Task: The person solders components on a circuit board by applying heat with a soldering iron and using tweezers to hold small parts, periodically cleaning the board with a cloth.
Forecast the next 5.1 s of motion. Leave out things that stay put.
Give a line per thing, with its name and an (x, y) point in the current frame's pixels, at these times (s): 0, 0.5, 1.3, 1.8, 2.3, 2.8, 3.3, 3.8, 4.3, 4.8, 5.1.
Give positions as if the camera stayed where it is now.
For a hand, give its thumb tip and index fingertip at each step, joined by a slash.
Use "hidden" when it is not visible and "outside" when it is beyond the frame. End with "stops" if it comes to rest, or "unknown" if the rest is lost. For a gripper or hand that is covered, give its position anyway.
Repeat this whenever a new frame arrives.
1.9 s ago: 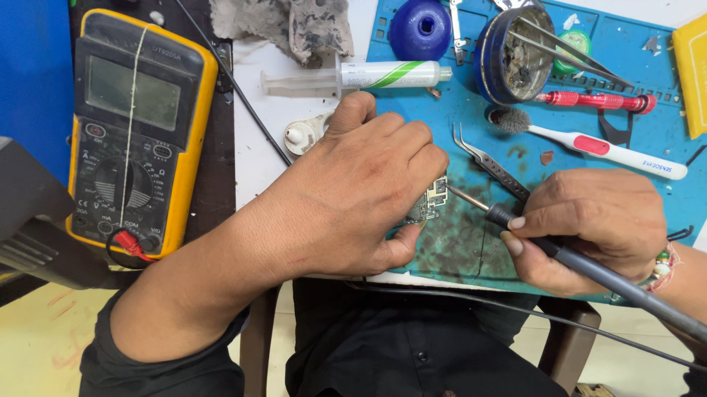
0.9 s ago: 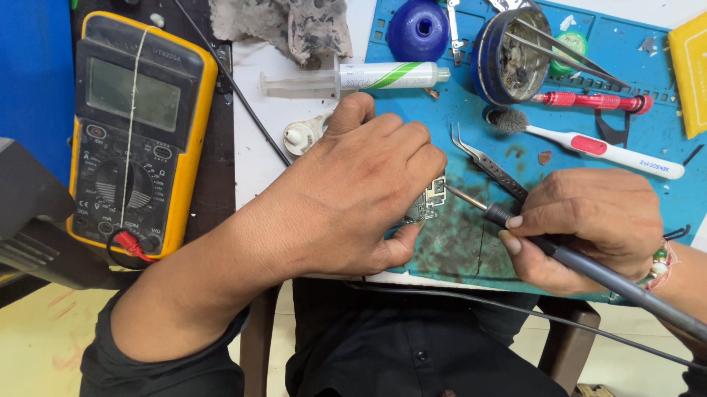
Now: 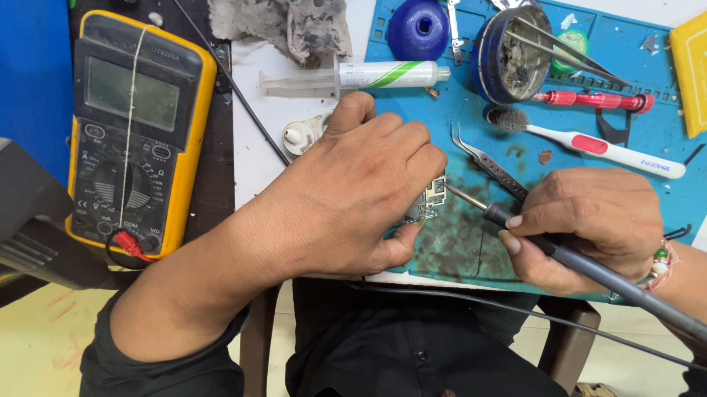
grey soldering iron: (562, 256) (560, 255) (562, 255) (561, 256) (576, 252) (557, 252) (550, 251) stops
left hand: (409, 230)/(421, 176) (407, 229)/(420, 178) (407, 230)/(422, 175) (409, 231)/(422, 177) (432, 230)/(425, 154) (400, 240)/(401, 166) (411, 238)/(402, 175) stops
right hand: (511, 230)/(520, 221) (509, 230)/(519, 221) (509, 230)/(519, 221) (509, 230)/(519, 221) (520, 222)/(535, 212) (502, 234)/(516, 215) (496, 231)/(507, 215) stops

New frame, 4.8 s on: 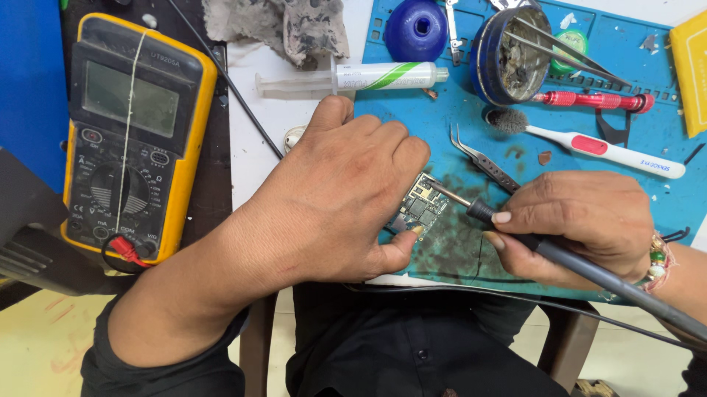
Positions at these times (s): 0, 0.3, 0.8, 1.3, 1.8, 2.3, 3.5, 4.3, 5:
grey soldering iron: (548, 250) (548, 249) (549, 253) (556, 255) (563, 256) (576, 258) (546, 257) (545, 257) (581, 268)
small circuit board: (418, 206) (418, 206) (419, 207) (418, 206) (420, 209) (426, 206) (448, 188) (448, 188) (443, 184)
left hand: (409, 236)/(399, 171) (409, 236)/(399, 172) (409, 237)/(399, 172) (411, 237)/(400, 172) (404, 243)/(401, 174) (422, 236)/(394, 173) (402, 222)/(415, 169) (404, 224)/(414, 169) (413, 232)/(412, 167)

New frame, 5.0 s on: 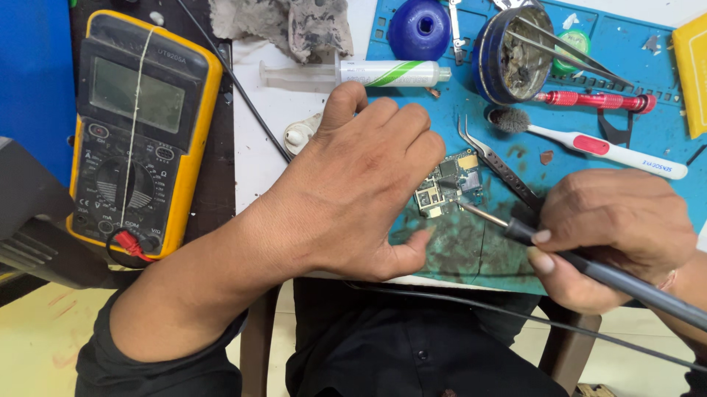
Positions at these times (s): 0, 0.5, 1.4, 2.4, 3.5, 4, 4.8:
grey soldering iron: (585, 268) (580, 273) (569, 267) (568, 268) (569, 259) stops
small circuit board: (447, 183) (447, 170) (451, 167) (450, 165) (430, 187) stops
left hand: (416, 231)/(416, 166) (411, 217)/(427, 157) (423, 216)/(448, 120) (423, 217)/(439, 121) (416, 220)/(425, 148) (427, 211)/(430, 153) (429, 211)/(431, 162)
right hand: (537, 239)/(548, 230) (531, 249)/(539, 241) (516, 237)/(526, 231) (514, 237)/(525, 231) (517, 230)/(529, 222) (519, 225)/(531, 216) (515, 222)/(528, 215)

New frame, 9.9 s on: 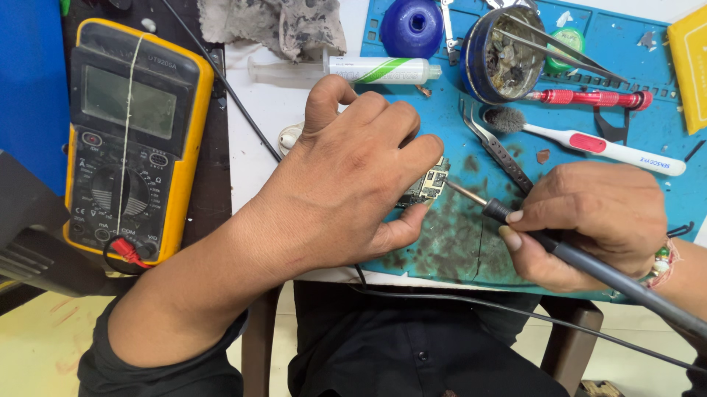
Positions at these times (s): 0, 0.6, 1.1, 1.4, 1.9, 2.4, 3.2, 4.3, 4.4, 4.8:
grey soldering iron: (562, 251) (562, 248) (562, 251) (562, 251) (562, 250) (560, 250) (608, 260) (606, 200) (604, 229) (579, 232)
small circuit board: (424, 184) (424, 184) (425, 185) (425, 184) (424, 185) (423, 185) (419, 178) (419, 168) stops
left hand: (422, 211)/(419, 161) (421, 212)/(419, 163) (422, 211)/(419, 161) (422, 212)/(420, 163) (422, 211)/(420, 163) (422, 209)/(420, 163) (423, 203)/(421, 149) (423, 194)/(402, 145) (423, 195)/(398, 145) (420, 198)/(396, 148)
right hand: (509, 221)/(522, 213) (509, 220)/(522, 212) (509, 220)/(522, 212) (510, 220)/(522, 212) (510, 220)/(520, 213) (508, 221)/(520, 213) (545, 228)/(557, 225) (536, 168)/(565, 156) (531, 191)/(554, 175) (507, 202)/(529, 185)

